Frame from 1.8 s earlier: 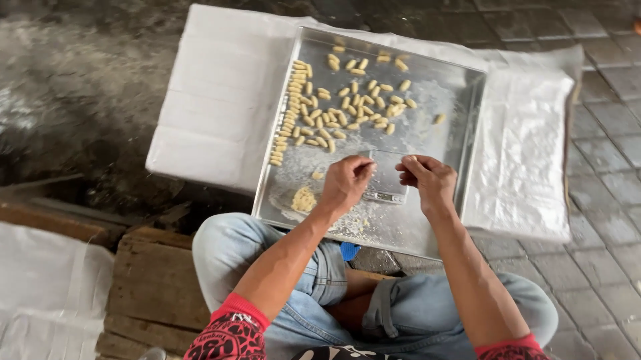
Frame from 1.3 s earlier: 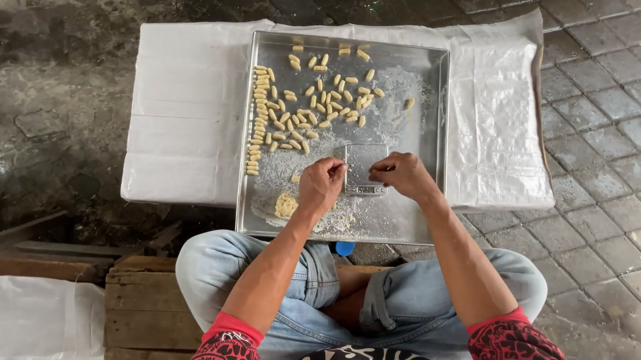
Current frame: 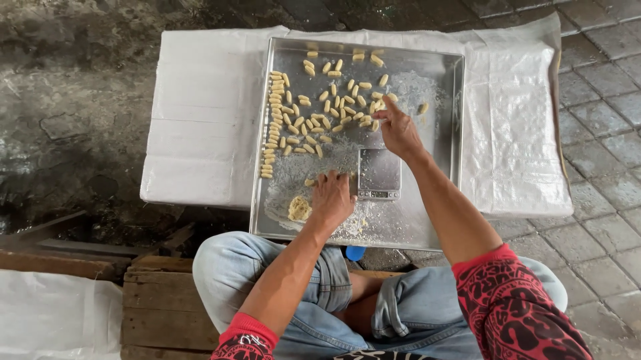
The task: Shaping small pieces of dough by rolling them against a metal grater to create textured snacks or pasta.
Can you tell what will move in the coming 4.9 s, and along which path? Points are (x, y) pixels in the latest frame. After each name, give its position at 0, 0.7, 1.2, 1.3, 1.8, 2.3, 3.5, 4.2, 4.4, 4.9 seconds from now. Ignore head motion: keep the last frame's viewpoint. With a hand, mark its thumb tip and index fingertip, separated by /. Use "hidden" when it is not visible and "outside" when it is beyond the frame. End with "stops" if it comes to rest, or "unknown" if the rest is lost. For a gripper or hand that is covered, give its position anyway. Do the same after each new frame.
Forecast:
small oblong dough piece: (381, 103) (412, 62) stops
small oblong dough piece: hidden hidden (366, 174) (368, 175) (369, 177) (372, 181) (384, 175) (381, 170) (381, 170) (372, 174)
left hand: (354, 197)/(344, 183) (343, 182)/(345, 185) (364, 175)/(363, 168) (365, 176)/(365, 170) (366, 178)/(365, 171) (368, 178)/(368, 175) (339, 185)/(340, 189) (352, 169)/(353, 173) (375, 167)/(375, 167) (382, 169)/(378, 169)
right hand: (388, 123)/(385, 95) (406, 183)/(399, 173) (364, 186)/(371, 170) (365, 188)/(371, 174) (373, 184)/(375, 177) (371, 183)/(374, 177) (384, 179)/(383, 167) (396, 173)/(395, 166) (397, 169)/(396, 164) (390, 169)/(390, 165)

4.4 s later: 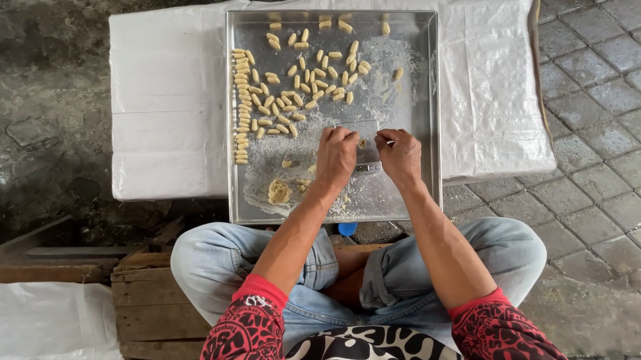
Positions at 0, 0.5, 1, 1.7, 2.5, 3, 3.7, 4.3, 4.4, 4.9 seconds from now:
small oblong dough piece: (363, 143) (354, 148) (343, 153) (350, 149) (350, 137) (349, 144) (355, 137) (351, 139) (353, 141) (346, 142)
left hand: (358, 139)/(357, 139) (365, 141)/(361, 141) (340, 156)/(342, 145) (345, 146)/(344, 149) (346, 139)/(343, 134) (345, 139)/(344, 140) (349, 140)/(346, 135) (348, 133)/(352, 142) (350, 138)/(351, 141) (351, 145)/(346, 123)
right hand: (380, 140)/(378, 134) (372, 140)/(372, 136) (346, 148)/(348, 149) (351, 153)/(354, 142) (349, 143)/(355, 135) (346, 151)/(350, 137) (354, 144)/(357, 135) (351, 146)/(357, 137) (349, 146)/(355, 139) (347, 153)/(352, 147)

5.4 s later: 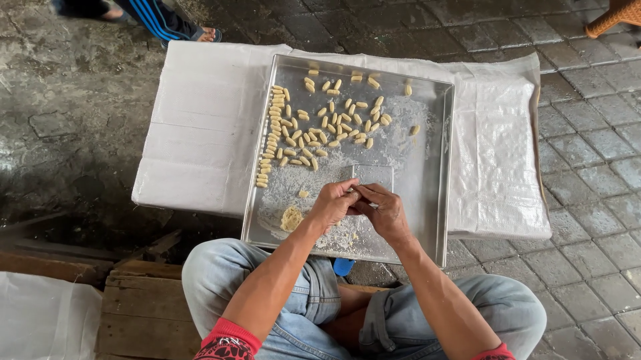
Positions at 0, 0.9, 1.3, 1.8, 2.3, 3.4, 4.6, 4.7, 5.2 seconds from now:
small oblong dough piece: (352, 189) (355, 185) (357, 183) hidden hidden hidden (364, 192) (365, 191) (372, 186)
left hand: (357, 191)/(358, 179) (354, 176)/(357, 179) (364, 185)/(363, 184) (366, 194)/(373, 204) (362, 194)/(368, 198) (354, 178)/(357, 198) (370, 199)/(373, 184) (364, 191)/(368, 183) (366, 188)/(372, 181)
right hand: (349, 204)/(350, 189) (370, 182)/(367, 206) (362, 193)/(365, 174) (356, 204)/(360, 190) (358, 199)/(354, 184) (370, 183)/(363, 184) (366, 193)/(362, 199) (367, 186)/(361, 188) (373, 187)/(366, 177)

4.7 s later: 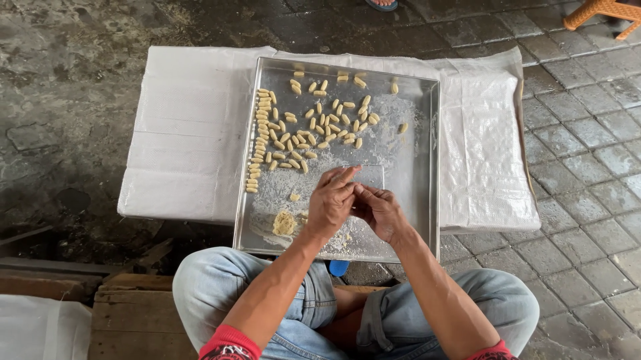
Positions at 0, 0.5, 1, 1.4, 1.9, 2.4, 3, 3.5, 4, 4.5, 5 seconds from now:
small oblong dough piece: (357, 191) (363, 187) hidden hidden hidden hidden hidden (377, 177) (377, 177) (374, 176) (398, 184)
left hand: (356, 192)/(359, 183) (357, 189)/(362, 181) (362, 194)/(362, 183) (370, 203)/(368, 193) (362, 193)/(365, 183) (359, 193)/(357, 190) (341, 186)/(355, 177) (334, 181)/(348, 175) (333, 181)/(348, 176) (333, 181)/(347, 175) (313, 198)/(325, 197)
right hand: (358, 187)/(352, 189) (364, 187)/(356, 178) (366, 183)/(361, 184) (364, 184)/(359, 193) (361, 187)/(356, 191) (360, 186)/(353, 183) (362, 180)/(359, 181) (373, 177)/(373, 178) (375, 177)/(373, 178) (370, 177)/(372, 178) (392, 185)/(394, 185)

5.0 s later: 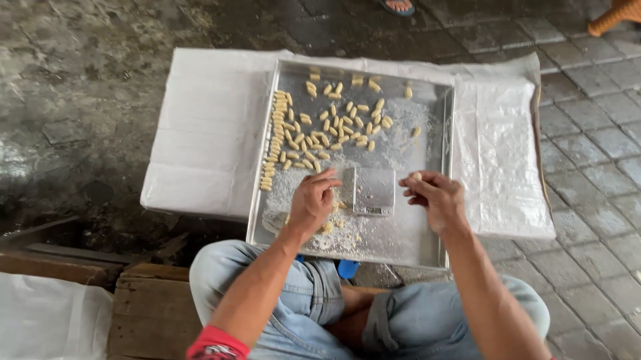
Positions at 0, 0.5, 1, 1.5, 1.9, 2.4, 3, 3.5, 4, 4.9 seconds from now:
small oblong dough piece: (417, 177) (416, 160) (423, 161) (418, 174) (420, 142) stops
small oblong dough piece: hidden hidden hidden hidden (338, 199) (357, 194) (379, 187) (381, 177) (382, 177) (370, 194)
left hand: (329, 190)/(342, 188) (330, 172)/(345, 169) (331, 181)/(341, 179) (330, 209)/(326, 200) (340, 200)/(335, 201) (351, 193)/(353, 189) (347, 194)/(351, 191) (328, 193)/(331, 190) (339, 203)/(337, 206) (365, 199)/(369, 190)
right hand: (411, 178)/(413, 178) (415, 160)/(419, 157) (415, 163)/(419, 161) (407, 176)/(406, 170) (385, 186)/(382, 175) (362, 199)/(362, 186) (380, 192)/(377, 184) (401, 180)/(396, 172) (385, 187)/(380, 173) (368, 194)/(370, 200)

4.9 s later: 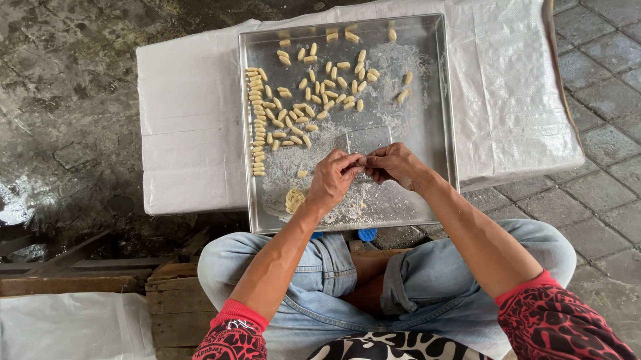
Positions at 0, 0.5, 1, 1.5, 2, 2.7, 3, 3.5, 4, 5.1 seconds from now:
small oblong dough piece: (363, 161) (359, 152) hidden hidden hidden hidden hidden hidden (418, 177) (420, 181)
left hand: (358, 168)/(361, 157) (354, 160)/(356, 148) (355, 160)/(355, 149) (358, 181)/(363, 179) (367, 215)/(370, 202) (375, 228)/(376, 219) (376, 226)/(377, 215) (316, 207)/(320, 194) (306, 201)/(312, 190) (334, 148)/(335, 152)
right hand: (362, 161)/(366, 166) (357, 151)/(359, 157) (357, 153)/(356, 166) (359, 173)/(360, 185) (366, 204)/(364, 200) (377, 216)/(373, 207) (376, 206)/(372, 197) (412, 175)/(407, 169) (422, 176)/(419, 172) (418, 179)/(416, 175)

